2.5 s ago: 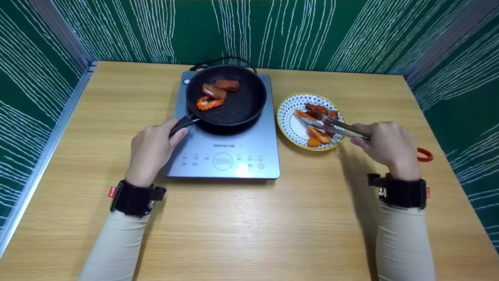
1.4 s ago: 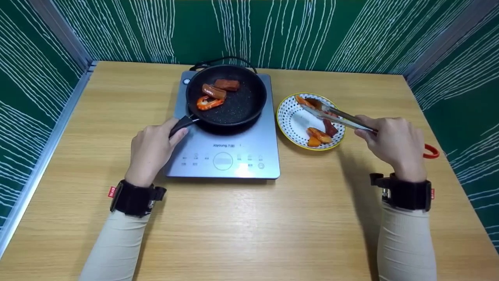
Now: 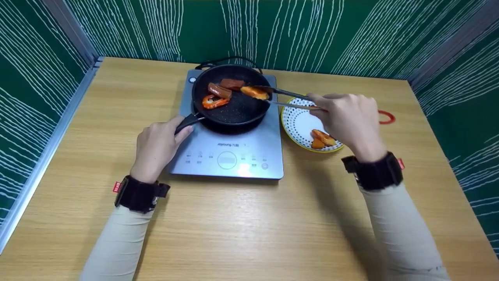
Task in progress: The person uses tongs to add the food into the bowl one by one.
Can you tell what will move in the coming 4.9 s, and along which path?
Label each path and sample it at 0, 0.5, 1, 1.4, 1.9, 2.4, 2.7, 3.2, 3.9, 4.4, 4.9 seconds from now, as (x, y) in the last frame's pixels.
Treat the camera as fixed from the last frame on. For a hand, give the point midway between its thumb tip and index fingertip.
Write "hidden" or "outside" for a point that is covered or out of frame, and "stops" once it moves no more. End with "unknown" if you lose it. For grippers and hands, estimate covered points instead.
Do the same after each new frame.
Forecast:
metal tongs with red handle loop: (317, 103) (300, 95) (296, 94) (301, 95) (301, 93) (300, 95) (312, 99) (362, 121) (380, 133) (377, 133) (369, 132)
orange chicken wing: (255, 93) (246, 94) stops
right hand: (318, 102) (301, 92) (297, 90) (301, 92) (304, 87) (302, 90) (311, 96) (361, 118) (382, 129) (379, 130) (371, 129)

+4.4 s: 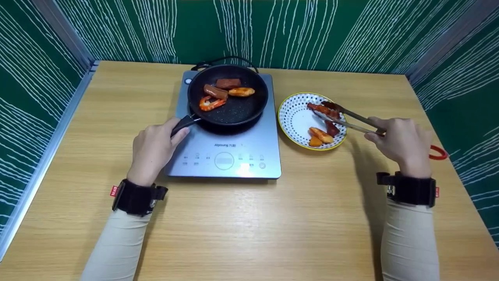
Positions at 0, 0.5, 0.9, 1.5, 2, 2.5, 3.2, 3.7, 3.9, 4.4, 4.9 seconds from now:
metal tongs with red handle loop: (374, 130) (367, 128) (364, 129) (363, 129) (365, 129) (364, 120) (340, 120) (316, 113) (307, 107) (297, 100) (296, 100)
reddish-orange chicken drumette: (320, 108) (312, 109) (308, 110) (308, 110) (309, 107) (303, 92) (276, 92) (250, 95) (244, 97) stops
right hand: (376, 127) (369, 126) (365, 127) (364, 128) (366, 125) (365, 116) (343, 116) (316, 110) (307, 106) (298, 98) (297, 100)

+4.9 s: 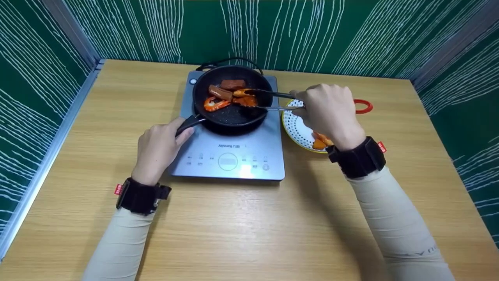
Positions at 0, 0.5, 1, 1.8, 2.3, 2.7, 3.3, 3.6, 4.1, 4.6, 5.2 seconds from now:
metal tongs with red handle loop: (301, 102) (302, 103) (308, 104) (384, 134) (396, 145) (395, 148) (380, 142) (383, 143) (386, 142) (381, 134) (358, 129)
dark red meat slice: (336, 133) (336, 133) (336, 133) (336, 133) (336, 133) (335, 130) (321, 122) (322, 121) (323, 119) (317, 106) (294, 97)
right hand: (302, 102) (302, 101) (307, 103) (383, 130) (396, 143) (392, 147) (377, 140) (381, 141) (384, 139) (379, 130) (358, 124)

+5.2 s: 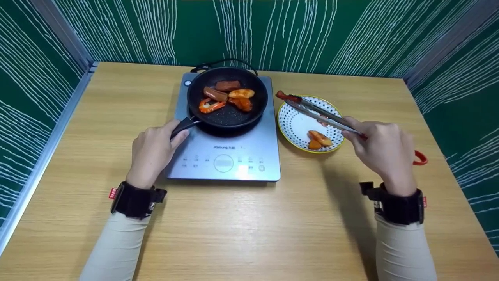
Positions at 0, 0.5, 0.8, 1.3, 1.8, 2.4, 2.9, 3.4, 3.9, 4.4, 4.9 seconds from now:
metal tongs with red handle loop: (352, 129) (313, 116) (289, 113) (277, 108) (286, 108) (281, 110) (312, 110) (372, 131) (390, 147) stops
dark red meat slice: (288, 98) (241, 102) (226, 111) (218, 113) (219, 113) (214, 113) stops
right hand: (352, 124) (312, 116) (289, 112) (280, 109) (288, 108) (283, 106) (311, 107) (369, 130) (386, 148) stops

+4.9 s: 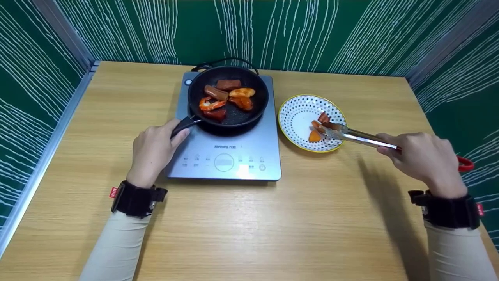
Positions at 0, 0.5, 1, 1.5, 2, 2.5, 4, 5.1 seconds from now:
metal tongs with red handle loop: (391, 144) (386, 139) (354, 123) (319, 112) (294, 112) (287, 114) (326, 113) (379, 132)
orange chicken wing: (322, 128) (318, 122) (285, 104) (244, 96) (233, 104) (233, 109) stops
right hand: (387, 145) (385, 137) (354, 121) (314, 111) (292, 112) (288, 115) (326, 110) (377, 129)

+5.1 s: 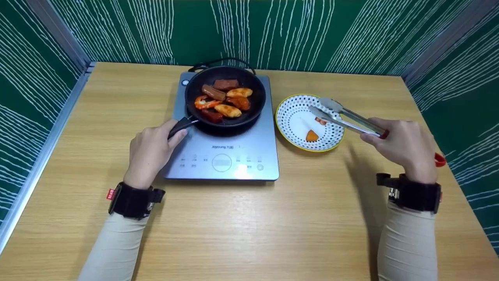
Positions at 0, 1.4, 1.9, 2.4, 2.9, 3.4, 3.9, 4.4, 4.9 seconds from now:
metal tongs with red handle loop: (376, 131) (377, 135) (376, 131) (367, 126) (345, 121) (313, 106) (292, 99) stops
small streaky pork piece: (321, 120) (326, 115) (324, 107) (310, 99) (279, 97) (244, 101) (235, 109) (233, 113) (230, 121)
right hand: (374, 128) (376, 134) (376, 128) (369, 122) (346, 118) (313, 107) (293, 103) (289, 103) (294, 101)

